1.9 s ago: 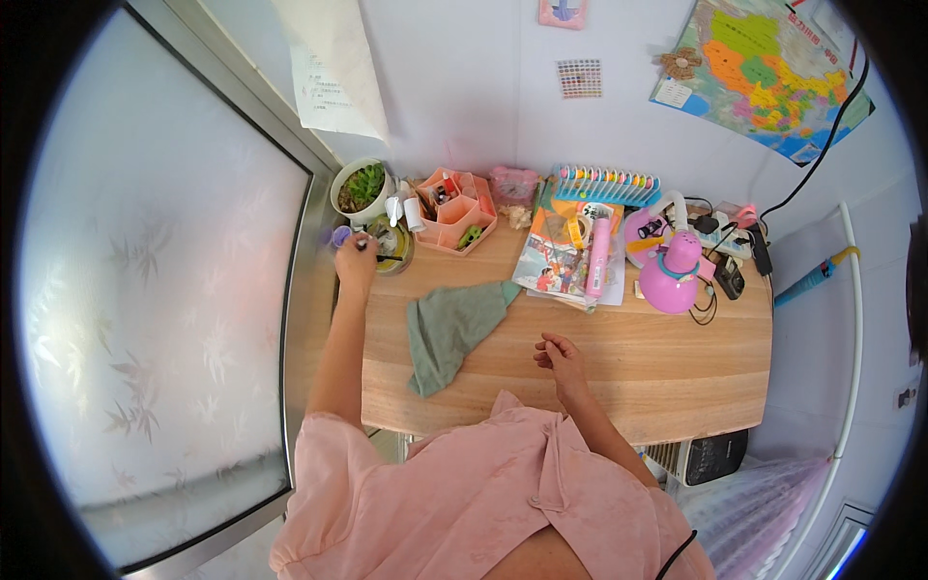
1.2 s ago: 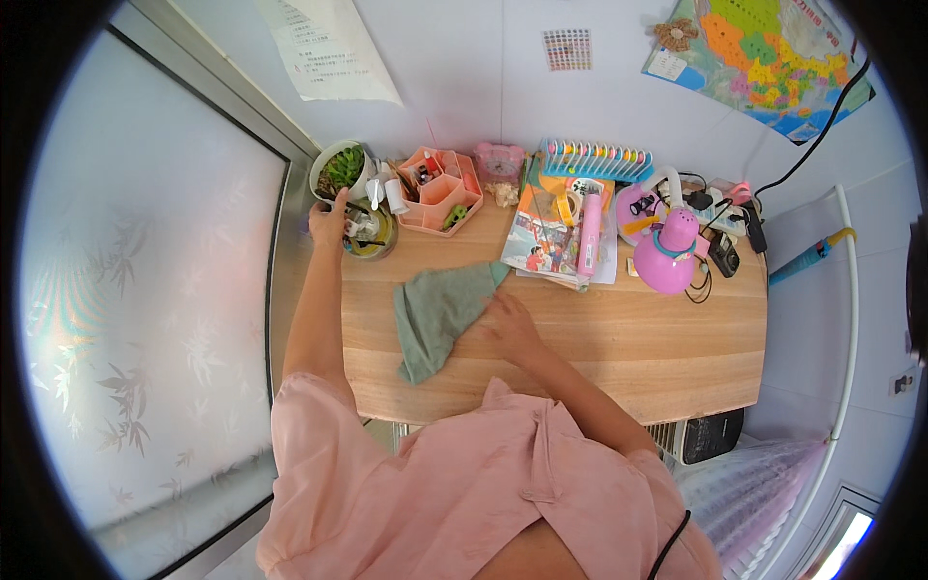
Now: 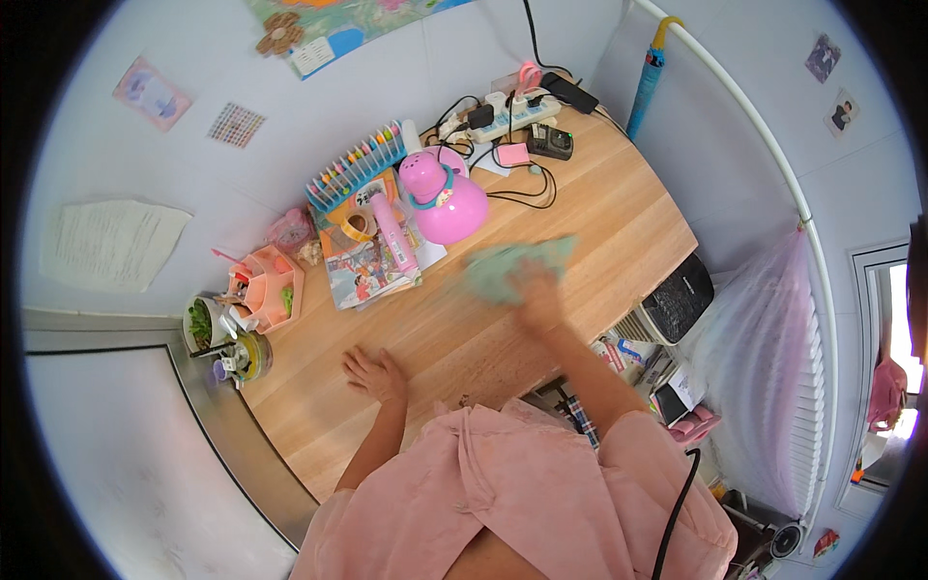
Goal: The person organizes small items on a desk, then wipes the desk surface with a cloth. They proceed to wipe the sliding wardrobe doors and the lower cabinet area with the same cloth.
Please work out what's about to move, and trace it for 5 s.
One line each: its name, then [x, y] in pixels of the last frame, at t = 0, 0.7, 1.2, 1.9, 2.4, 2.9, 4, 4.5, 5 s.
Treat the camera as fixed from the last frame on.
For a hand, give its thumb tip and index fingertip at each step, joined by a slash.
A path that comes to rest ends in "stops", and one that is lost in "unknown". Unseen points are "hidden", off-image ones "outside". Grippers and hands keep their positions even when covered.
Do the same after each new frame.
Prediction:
green cleaning cloth: [515, 270] [628, 225] [538, 266] [434, 342] [633, 235] [650, 207] [626, 196] [605, 169] [589, 136]
small cream-colored trinket: hidden [469, 222] [415, 303] [234, 347] stops
left hand: [382, 353]/[354, 349] [468, 237]/[460, 215] [405, 303]/[412, 299] [232, 347]/[223, 352] [407, 329]/[400, 319] [520, 208]/[516, 198] [517, 165]/[504, 157] [515, 175]/[504, 162] [518, 164]/[501, 160]
right hand: [512, 301]/[509, 273] [606, 237]/[619, 223] [518, 306]/[518, 280] [450, 386]/[431, 364] [607, 249]/[623, 230] [629, 222]/[640, 205] [612, 221]/[617, 199] [602, 188]/[607, 168] [572, 153]/[567, 133]

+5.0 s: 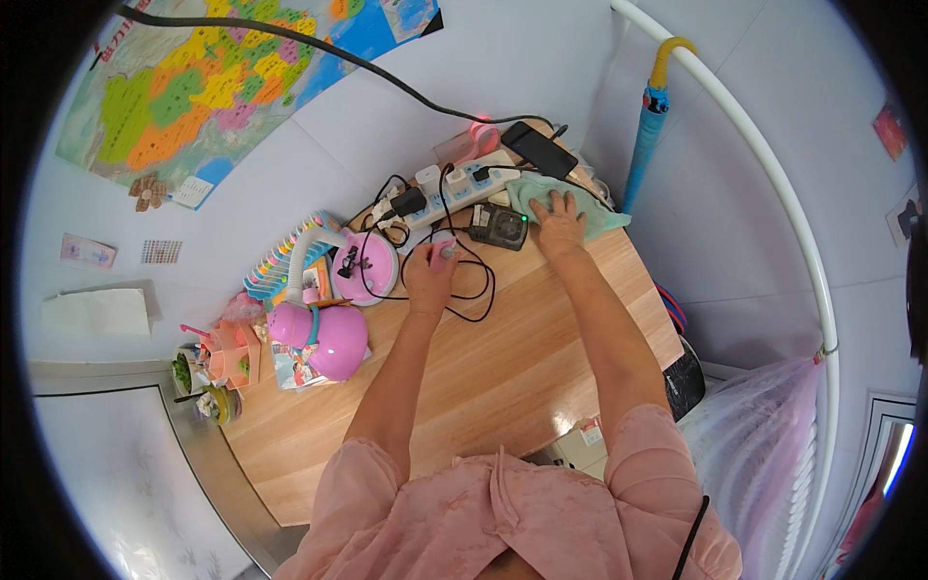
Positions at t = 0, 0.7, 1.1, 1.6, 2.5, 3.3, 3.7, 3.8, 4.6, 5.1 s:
green cleaning cloth: [563, 204] [446, 341] [589, 384] [365, 443] [482, 376] [274, 432] [336, 453] [310, 459] [282, 495] [367, 470]
pink sticky note pad: [442, 255] [374, 447] [331, 467] [294, 454] [208, 409] stops
left hand: [456, 254]/[437, 249] [385, 449]/[374, 441] [342, 467]/[334, 457] [291, 450]/[291, 438] [216, 400]/[214, 403] [284, 425]/[271, 419] [369, 467]/[341, 447] [335, 463]/[309, 449] [294, 488]/[278, 485] [391, 479]/[361, 461]
right hand: [537, 228]/[534, 201] [430, 383]/[414, 358] [566, 409]/[566, 390] [392, 466]/[366, 458] [459, 392]/[459, 368] [434, 424]/[424, 404] [384, 413]/[377, 391] [383, 413]/[377, 391] [386, 412]/[378, 390] [421, 389]/[419, 365]

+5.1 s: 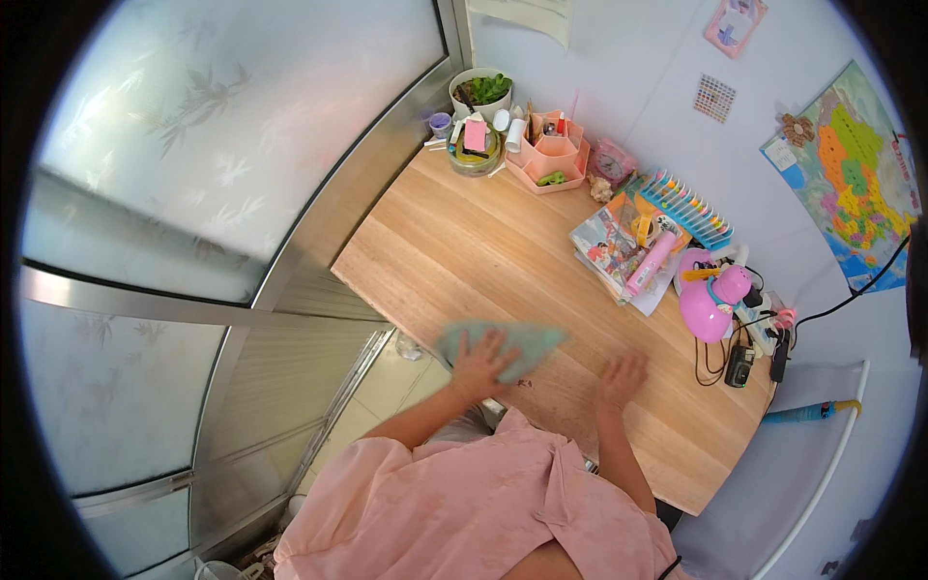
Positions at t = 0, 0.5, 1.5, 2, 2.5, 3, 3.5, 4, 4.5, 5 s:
green cleaning cloth: [497, 347] [499, 284] [564, 375] [676, 440] [633, 445] [644, 343] [711, 447] [731, 438] [695, 472] [704, 476]
left hand: [501, 374]/[509, 338] [510, 306]/[511, 275] [533, 353]/[538, 337] [527, 369]/[535, 336] [520, 371]/[534, 329] [539, 381]/[542, 318] [531, 381]/[534, 317] [528, 382]/[528, 316] [528, 375]/[531, 310] [528, 373]/[534, 309]
right hand: [614, 363]/[632, 351] [623, 383]/[643, 371] [609, 380]/[628, 367] [645, 427]/[664, 419] [603, 439]/[622, 432] [614, 355]/[625, 337] [699, 440]/[713, 437] [715, 432]/[729, 427] [673, 462]/[689, 458] [684, 467]/[700, 462]

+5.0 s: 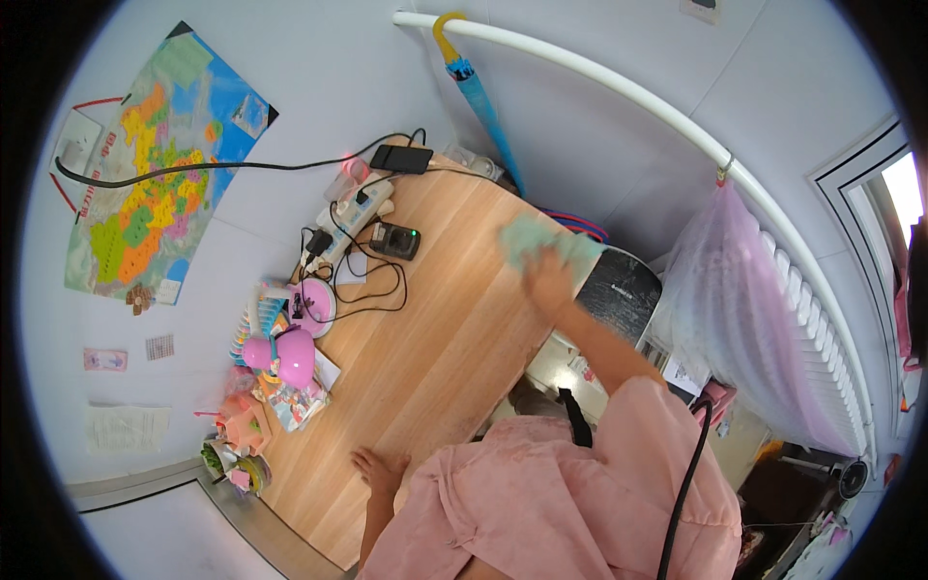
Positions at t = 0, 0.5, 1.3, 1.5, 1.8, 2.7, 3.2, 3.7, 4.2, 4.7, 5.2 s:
green cleaning cloth: [545, 248] [543, 227] [401, 388] [378, 473] [381, 469] [350, 547] [276, 530] [339, 562] [307, 557] [198, 518] outside
right hand: [528, 282]/[524, 260] [519, 251]/[518, 228] [411, 424]/[395, 409] [392, 491]/[375, 484] [416, 416]/[404, 398] [432, 413]/[411, 395] [408, 421]/[395, 403] [406, 428]/[389, 413] stops

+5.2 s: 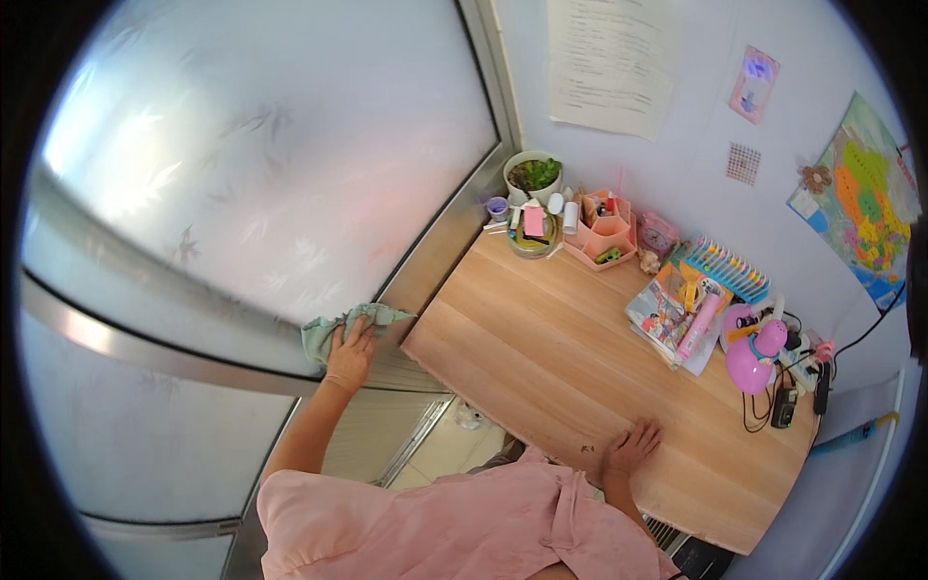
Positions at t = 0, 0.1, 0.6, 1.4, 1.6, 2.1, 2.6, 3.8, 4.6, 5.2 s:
green cleaning cloth: [345, 329] [335, 324] [242, 246] [369, 165] [242, 170] [392, 19] outside outside [467, 4] [452, 174]
left hand: [370, 347]/[373, 335] [355, 342]/[358, 326] [267, 266]/[268, 246] [168, 335]/[142, 317] [151, 327]/[129, 314] [159, 333]/[146, 315] [160, 336]/[150, 320] [155, 347]/[145, 325] [149, 347]/[136, 327] unknown
right hand: [626, 434]/[644, 419] [627, 433]/[644, 419] [631, 428]/[647, 414] [334, 174]/[367, 141] [228, 226]/[235, 179] [350, 12]/outside [206, 21]/outside outside [430, 29]/[442, 17] [428, 164]/[440, 157]

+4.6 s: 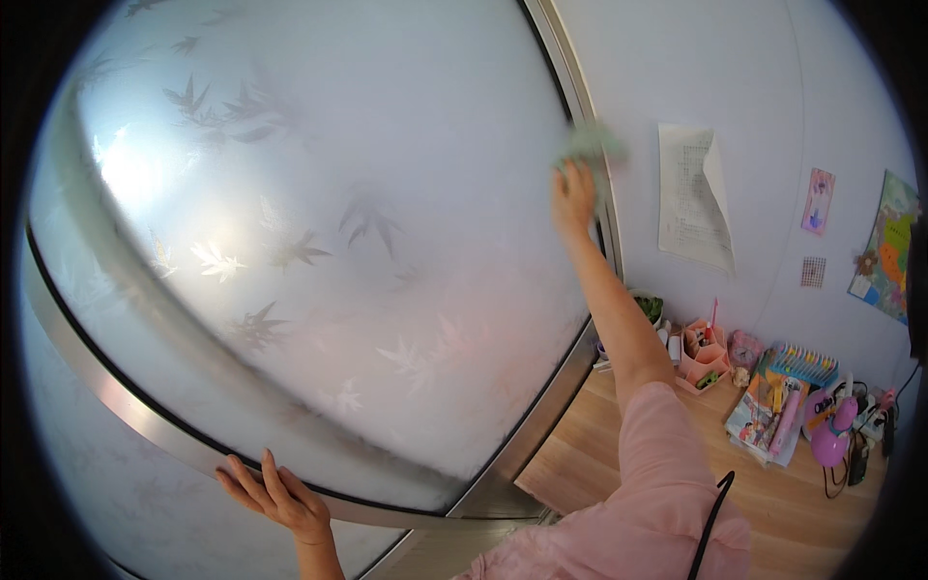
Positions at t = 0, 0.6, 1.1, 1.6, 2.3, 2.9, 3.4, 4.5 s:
green cleaning cloth: [589, 151] [578, 319] [612, 247] [380, 401] [429, 492] [160, 285] [279, 399] [184, 462]
right hand: [558, 176]/[566, 163] [556, 310]/[565, 302] [590, 270]/[598, 262] [407, 435]/[394, 418] [421, 494]/[409, 486] [192, 364]/[168, 343] [281, 445]/[266, 421] [220, 509]/[200, 501]

